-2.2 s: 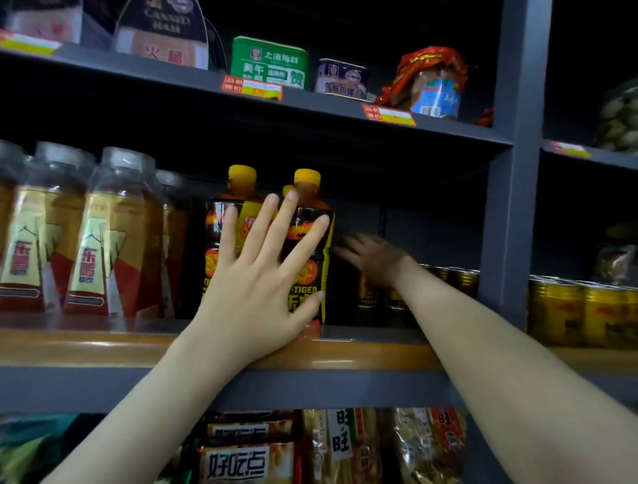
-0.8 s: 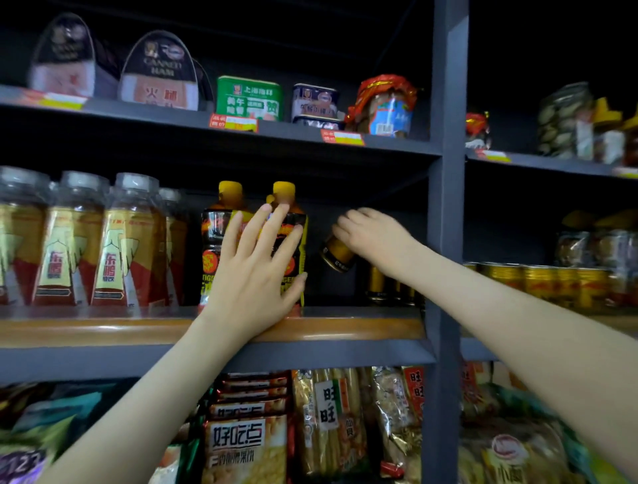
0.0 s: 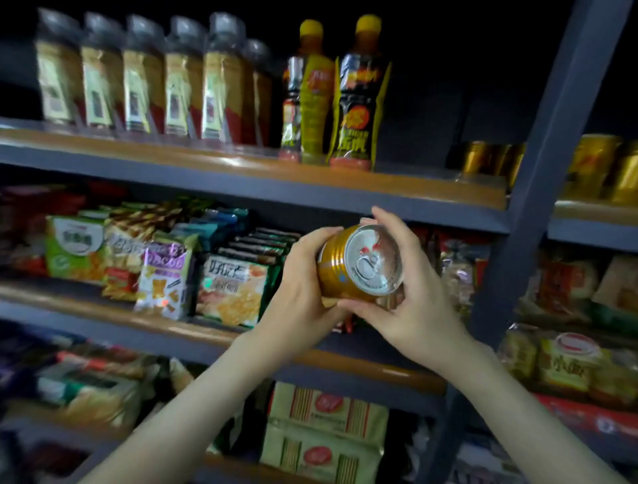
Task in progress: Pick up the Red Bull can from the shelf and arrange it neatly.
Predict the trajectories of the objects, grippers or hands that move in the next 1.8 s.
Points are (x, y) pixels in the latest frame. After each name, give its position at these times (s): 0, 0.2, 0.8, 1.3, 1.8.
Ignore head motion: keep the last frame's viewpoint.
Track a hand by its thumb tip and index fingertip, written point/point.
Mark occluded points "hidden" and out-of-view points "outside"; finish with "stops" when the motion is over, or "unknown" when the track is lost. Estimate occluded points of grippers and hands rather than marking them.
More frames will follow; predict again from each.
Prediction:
gold Red Bull can: (359, 262) (329, 295) (331, 324) outside outside
left hand: (363, 292)/(337, 232) (333, 313)/(311, 254) (327, 293)/(318, 302) outside/(619, 152) (562, 160)/(561, 86)
right hand: (332, 309)/(358, 217) (310, 330)/(331, 253) (360, 307)/(347, 284) outside outside/(629, 44)

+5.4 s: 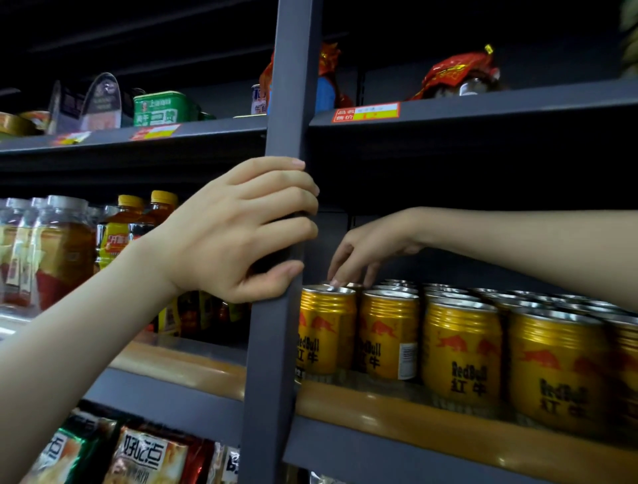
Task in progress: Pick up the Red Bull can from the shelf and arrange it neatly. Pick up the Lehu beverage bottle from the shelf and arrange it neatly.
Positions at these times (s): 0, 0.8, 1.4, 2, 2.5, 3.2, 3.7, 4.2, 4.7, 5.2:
yellow-capped Lehu drink bottle: (159, 225) (159, 225) (127, 263) outside outside outside outside outside outside outside
left hand: (292, 249)/(302, 220) (104, 299)/(110, 250) (89, 294)/(114, 257) outside outside outside outside outside outside (53, 297)/(54, 242)
right hand: (329, 285)/(327, 285) (128, 305)/(114, 205) (117, 273)/(152, 204) outside outside outside outside outside outside (32, 294)/outside

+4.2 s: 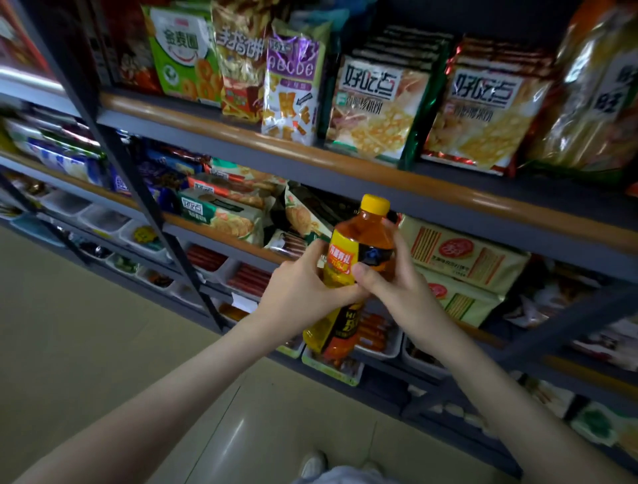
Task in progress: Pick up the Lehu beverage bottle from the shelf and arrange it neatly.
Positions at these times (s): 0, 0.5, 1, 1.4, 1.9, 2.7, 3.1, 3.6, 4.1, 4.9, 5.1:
yellow-capped Lehu drink bottle: (352, 279) outside hidden hidden outside outside hidden hidden hidden hidden hidden
left hand: (371, 288)/(347, 255) (509, 111)/outside outside unknown
right hand: (356, 265)/(380, 209) (531, 98)/outside unknown

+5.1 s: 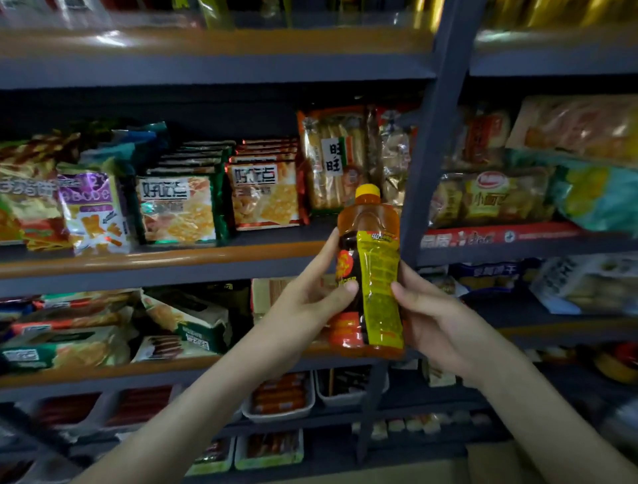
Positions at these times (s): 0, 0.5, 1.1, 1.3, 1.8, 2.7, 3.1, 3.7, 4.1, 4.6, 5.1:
yellow-capped Lehu drink bottle: (368, 272) outside outside outside outside outside outside outside outside hidden hidden
left hand: (358, 287)/(343, 222) outside outside outside outside outside outside outside outside outside outside
right hand: (381, 284)/(364, 254) outside outside outside outside outside outside outside outside outside outside

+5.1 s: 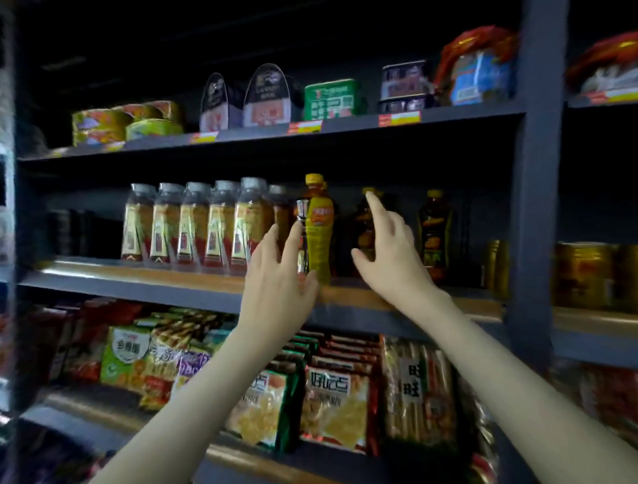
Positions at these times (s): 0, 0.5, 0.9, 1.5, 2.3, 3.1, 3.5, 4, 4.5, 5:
yellow-capped Lehu drink bottle: (366, 232) (367, 238) (373, 229) (367, 333) outside outside outside outside (407, 241) (405, 230)
left hand: (314, 269)/(297, 219) (327, 245)/(317, 196) (326, 245)/(319, 199) (390, 402)/(345, 291) outside outside outside (264, 454)/(266, 477) (305, 253)/(302, 211) (321, 249)/(310, 190)
right hand: (353, 244)/(369, 185) (349, 242)/(357, 189) (368, 240)/(353, 192) (340, 361)/(340, 290) outside outside outside outside (372, 280)/(409, 229) (386, 232)/(417, 228)

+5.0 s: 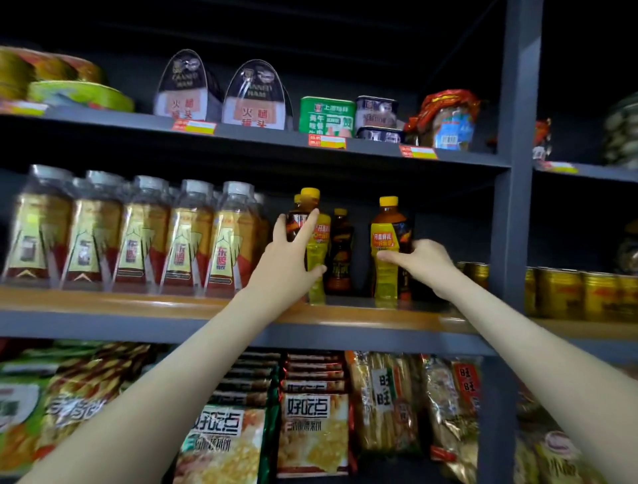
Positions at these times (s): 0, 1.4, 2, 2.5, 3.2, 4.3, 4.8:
yellow-capped Lehu drink bottle: (309, 245) (321, 244) (380, 260) (218, 465) outside outside outside
left hand: (324, 267)/(317, 205) (326, 278)/(306, 205) (363, 308)/(348, 249) outside/(186, 437) outside outside outside
right hand: (379, 252)/(399, 248) (306, 251)/(332, 196) (336, 312)/(406, 239) outside/(234, 423) outside outside outside

